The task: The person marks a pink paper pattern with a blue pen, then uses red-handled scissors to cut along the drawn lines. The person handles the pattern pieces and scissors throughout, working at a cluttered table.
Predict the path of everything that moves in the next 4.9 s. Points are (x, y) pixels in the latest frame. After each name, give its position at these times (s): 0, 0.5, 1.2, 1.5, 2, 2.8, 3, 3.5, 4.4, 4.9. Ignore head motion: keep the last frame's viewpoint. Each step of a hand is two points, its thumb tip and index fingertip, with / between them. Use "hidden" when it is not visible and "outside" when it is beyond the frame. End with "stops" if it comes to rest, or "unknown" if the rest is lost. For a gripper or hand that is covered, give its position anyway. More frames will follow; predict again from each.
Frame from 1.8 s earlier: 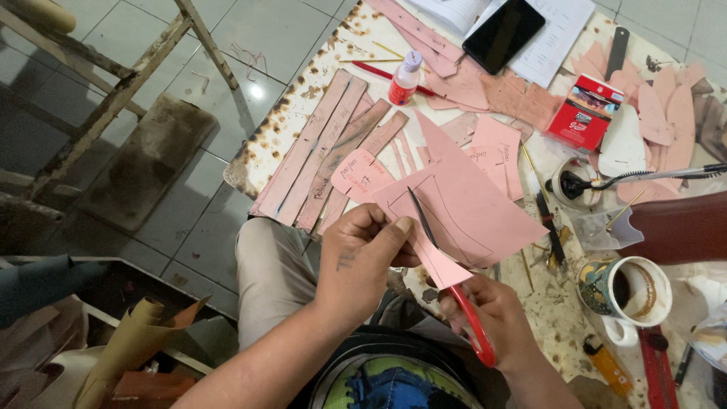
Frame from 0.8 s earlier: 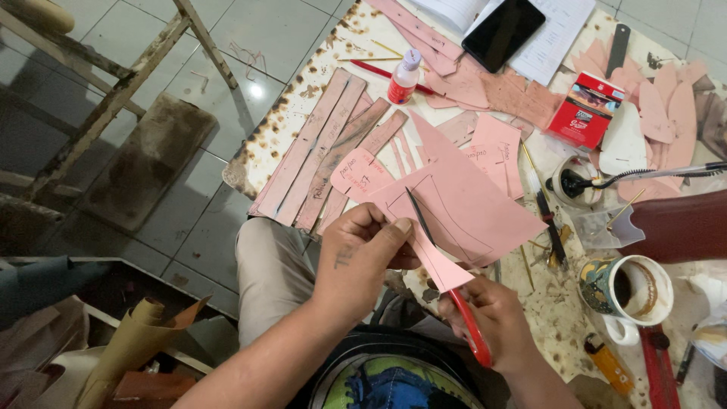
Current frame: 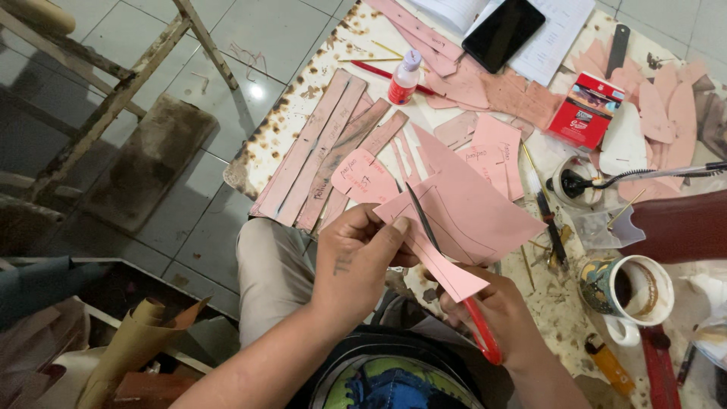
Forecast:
pink paper sheet with drawn outlines: (458, 214) (457, 214) (455, 212) (459, 212) (480, 224) (482, 215) (473, 198) (468, 200) (465, 198) (463, 209)
left hand: (399, 222)/(407, 229) (398, 220)/(406, 228) (398, 220)/(408, 227) (392, 212)/(396, 202) (399, 229)/(396, 224) (405, 238)/(399, 239) (415, 246)/(400, 247) (412, 246)/(399, 248) (411, 247)/(397, 248) (407, 242)/(411, 237)
right hand: (445, 296)/(436, 274) (443, 300)/(438, 278) (441, 299)/(437, 280) (446, 301)/(437, 279) (455, 295)/(421, 276) (458, 290)/(423, 276) (465, 291)/(428, 283) (459, 288)/(430, 278) (458, 290)/(428, 285) (450, 300)/(424, 306)

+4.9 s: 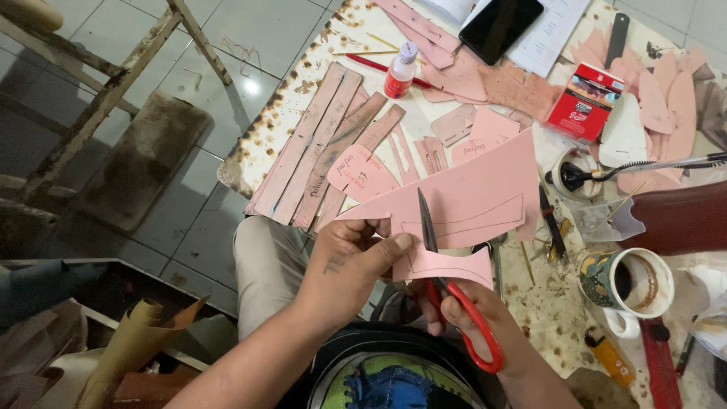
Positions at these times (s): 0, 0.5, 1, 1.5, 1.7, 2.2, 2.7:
pink paper sheet with drawn outlines: (462, 204) (462, 202) (451, 188) (459, 199) (454, 191) (446, 189) (428, 192)
left hand: (405, 240)/(410, 234) (402, 236)/(403, 225) (396, 233)/(387, 217) (403, 236)/(395, 228) (402, 236)/(397, 220) (405, 239)/(401, 233) (411, 243)/(408, 229)
right hand: (450, 297)/(424, 303) (452, 295)/(422, 296) (467, 296)/(430, 292) (465, 303)/(440, 307) (469, 295)/(435, 300) (473, 301)/(432, 299) (470, 306)/(424, 297)

